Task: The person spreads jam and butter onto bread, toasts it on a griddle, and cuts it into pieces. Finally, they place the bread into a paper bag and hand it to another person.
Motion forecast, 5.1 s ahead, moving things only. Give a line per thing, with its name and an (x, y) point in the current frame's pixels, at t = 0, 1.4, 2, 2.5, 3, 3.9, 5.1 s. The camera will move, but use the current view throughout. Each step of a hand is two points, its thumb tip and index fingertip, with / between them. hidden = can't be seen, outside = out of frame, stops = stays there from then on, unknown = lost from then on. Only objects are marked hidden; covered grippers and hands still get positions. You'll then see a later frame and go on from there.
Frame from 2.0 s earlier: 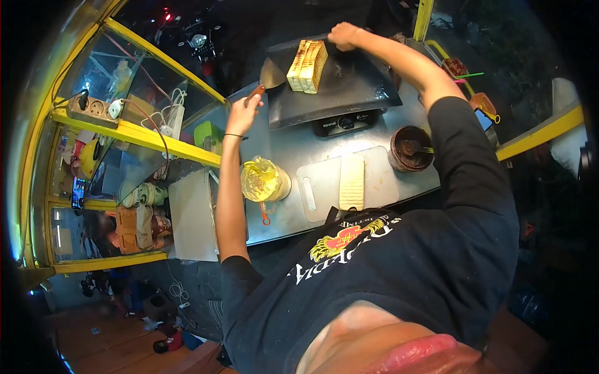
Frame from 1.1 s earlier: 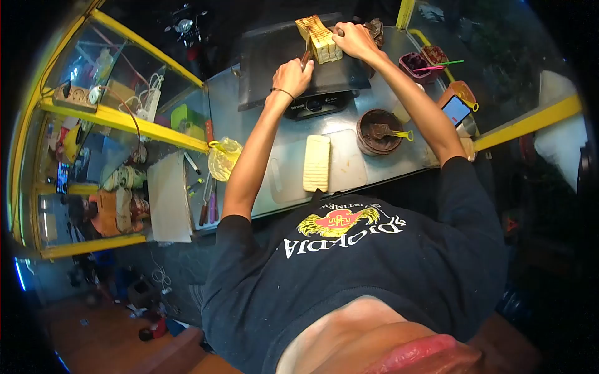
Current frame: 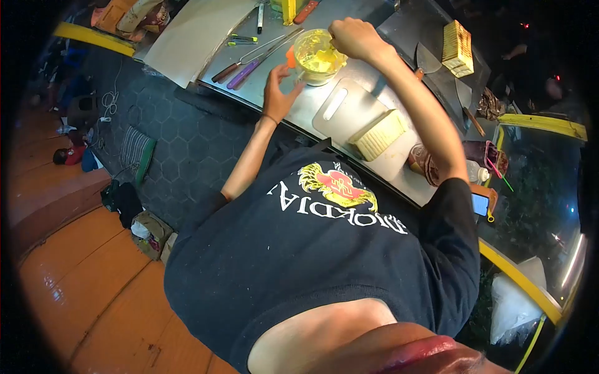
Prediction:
metal spatula with orange-brown handle: (424, 65) (426, 65) (408, 70) (426, 48) (444, 48) (454, 67) (417, 60)
metal spatula with dark brown handle: (467, 105) (467, 105) (467, 105) (466, 103) (482, 104) (482, 81) hidden
yellow plastic butter spreader: (328, 49) (459, 59) (375, 40) (349, 48) stops
left hand: (303, 79)/(286, 61) (417, 84)/(408, 92) (413, 77)/(406, 85) (418, 64)/(405, 68) (442, 62)/(429, 63) (458, 88)/(443, 85) (378, 114)/(386, 99)
right hand: (328, 31)/(336, 26) (477, 74)/(478, 73) (405, 43)/(404, 44) (479, 118)/(486, 125) (492, 118)/(489, 113) (471, 85)/(471, 82) (462, 192)/(466, 189)

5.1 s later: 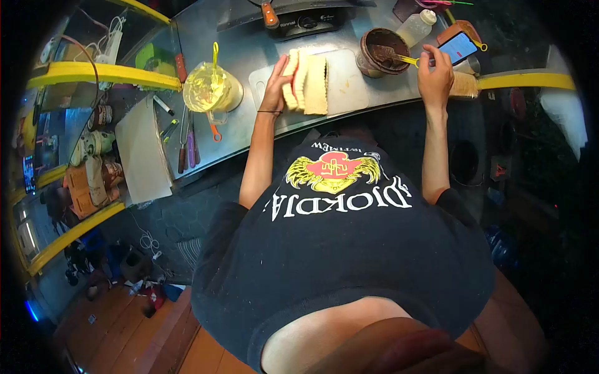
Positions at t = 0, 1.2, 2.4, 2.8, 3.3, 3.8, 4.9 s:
yellow plastic butter spreader: (215, 62) (203, 87) (298, 59) (307, 79) (306, 101) (302, 117) hidden
left hand: (289, 74)/(285, 56) (222, 110)/(201, 117) (280, 117)/(275, 108) (280, 117)/(275, 108) (279, 115)/(274, 107) (278, 117)/(275, 108) (230, 110)/(198, 114)
right hand: (421, 52)/(423, 45) (201, 85)/(210, 78) (319, 64)/(315, 62) (325, 85)/(320, 81) (328, 101)/(324, 98) (326, 123)/(318, 115) (204, 91)/(206, 86)

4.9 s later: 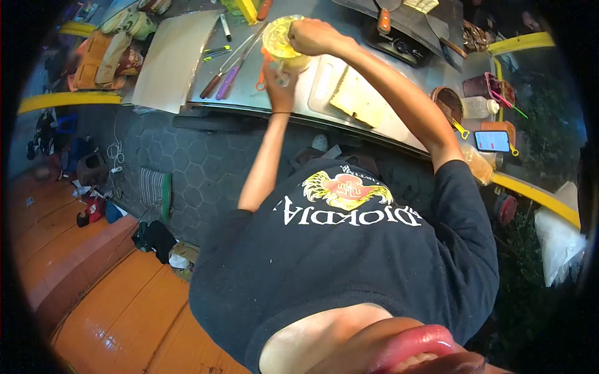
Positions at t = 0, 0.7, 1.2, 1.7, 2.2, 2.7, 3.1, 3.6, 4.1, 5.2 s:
toasted ridged bread loaf: (421, 5) (421, 5) (421, 5) (421, 5) (421, 5) (421, 5) (421, 5) (421, 5) (421, 5) outside
pale untoasted bread loaf: (358, 98) (358, 98) (358, 98) (358, 98) (358, 98) (358, 98) (361, 93) (381, 97) stops
metal spatula with orange-brown handle: (385, 12) (385, 12) (385, 12) (385, 12) (385, 12) (385, 12) (385, 12) (385, 12) (395, 6) outside
metal spatula with dark brown handle: (445, 38) (445, 38) (445, 38) (445, 38) (445, 38) (445, 38) (445, 38) (445, 38) (453, 36) (452, 10)
yellow plastic butter spreader: hidden (400, 91) (392, 87) (378, 110) (389, 106) (393, 146) (335, 61) (309, 40) stops
left hand: (296, 69)/(267, 53) (347, 117)/(333, 82) (356, 118)/(340, 78) (357, 117)/(341, 78) (357, 119)/(341, 80) (356, 118)/(340, 80) (340, 69)/(343, 73) (388, 94)/(378, 78) (392, 16)/(391, 28) outside
right hand: (293, 38)/(294, 36) (413, 107)/(410, 102) (407, 108)/(404, 102) (397, 128)/(394, 121) (404, 129)/(401, 123) (408, 163)/(409, 156) (372, 74)/(365, 77) (375, 116)/(384, 99) (461, 41)/(455, 41) (462, 9)/(454, 10)

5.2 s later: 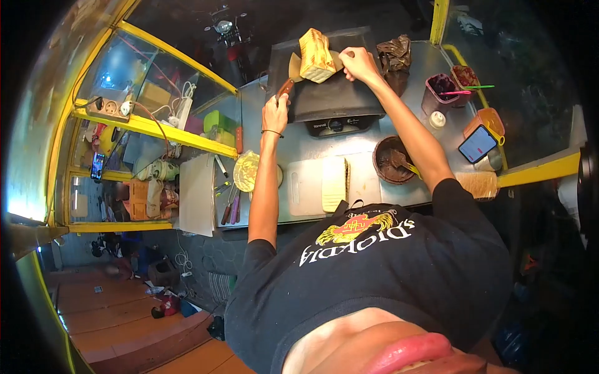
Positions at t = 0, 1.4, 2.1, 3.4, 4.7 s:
toasted ridged bread loaf: (316, 56) (315, 71) (325, 66) (329, 72) (295, 75)
metal spatula with orange-brown handle: (291, 77) (276, 76) (293, 73) (236, 153) (250, 137)
metal spatula with dark brown handle: (338, 61) (339, 70) (349, 67) (352, 74) (317, 75)
left hand: (285, 92)/(286, 102) (260, 82)/(265, 92) (280, 87)/(282, 95) (209, 187)/(223, 190) (215, 168)/(232, 173)
right hand: (343, 52)/(341, 58) (354, 53)/(354, 58) (351, 52)/(351, 56) (356, 58)/(357, 64) (320, 60)/(320, 66)

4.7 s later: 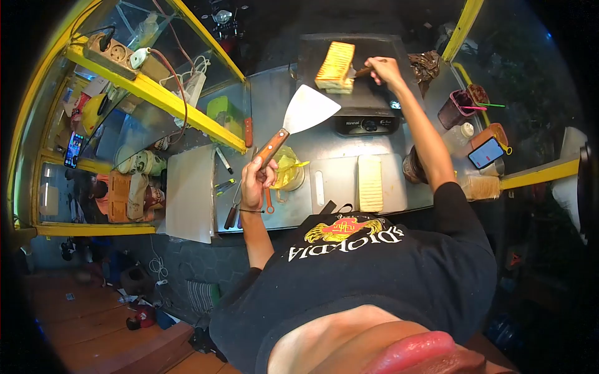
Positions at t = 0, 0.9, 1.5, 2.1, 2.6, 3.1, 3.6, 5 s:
toasted ridged bread loaf: (336, 67) (352, 72) (371, 59) (357, 77) (361, 51) (360, 69) (366, 72) (179, 192)
metal spatula with orange-brown handle: (293, 123) (307, 117) (297, 120) (295, 103) (325, 53) (331, 75) (340, 74) (172, 248)
metal spatula with dark brown handle: (360, 72) (377, 79) (393, 68) (403, 86) (386, 57) (388, 82) (382, 78) (230, 158)
left hand: (255, 154)/(275, 163) (274, 141)/(290, 151) (265, 147)/(284, 156) (276, 124)/(288, 133) (315, 67)/(320, 77) (321, 87)/(318, 99) (335, 88)/(330, 99) (173, 281)/(187, 275)
right hand: (369, 58)/(366, 64) (385, 66)/(383, 71) (400, 56)/(400, 62) (425, 74)/(421, 77) (385, 55)/(384, 53) (395, 93)/(396, 88) (387, 72)/(384, 73) (208, 164)/(213, 165)

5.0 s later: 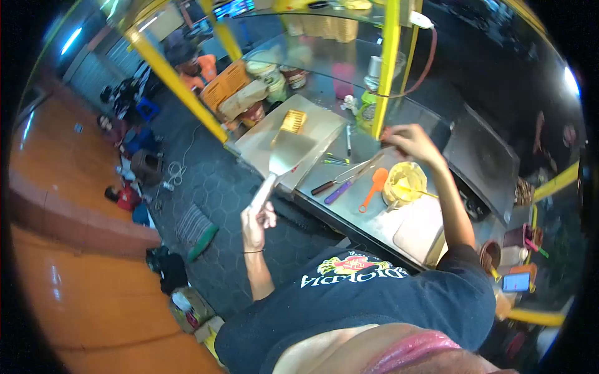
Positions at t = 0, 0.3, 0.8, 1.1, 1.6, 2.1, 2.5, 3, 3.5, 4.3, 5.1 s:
pale untoasted bread loaf: (437, 247) (437, 247) (446, 236) (425, 235) (466, 234) (487, 150) stops
metal spatula with orange-brown handle: (279, 168) (450, 163) (469, 179) (469, 179) (469, 179) (469, 179) (469, 179) (469, 179) (469, 179) (470, 170) (478, 161)
metal spatula with dark brown handle: (391, 146) (490, 190) (492, 198) stops
yellow plastic butter spreader: (417, 191) (417, 191) (417, 191) (417, 191) (417, 191) (417, 191) (417, 191) (406, 174) (408, 186) (507, 173) (485, 167)
left hand: (252, 199)/(271, 204) (425, 174)/(433, 188) (462, 249)/(458, 221) (435, 234)/(434, 219) (465, 213)/(478, 216) (493, 167)/(497, 153) (491, 177)/(487, 179) (397, 206)/(383, 189) (401, 207)/(386, 187) (470, 178)/(463, 189) (484, 170)/(471, 169)
right hand: (390, 136)/(389, 140) (503, 196)/(500, 194) (458, 254)/(454, 249) (449, 239)/(440, 239) (502, 229)/(488, 227) (505, 288)/(494, 281) (468, 242)/(460, 240) (414, 171)/(417, 168) (414, 179)/(414, 187) (511, 183)/(508, 180) (490, 180)/(489, 177)

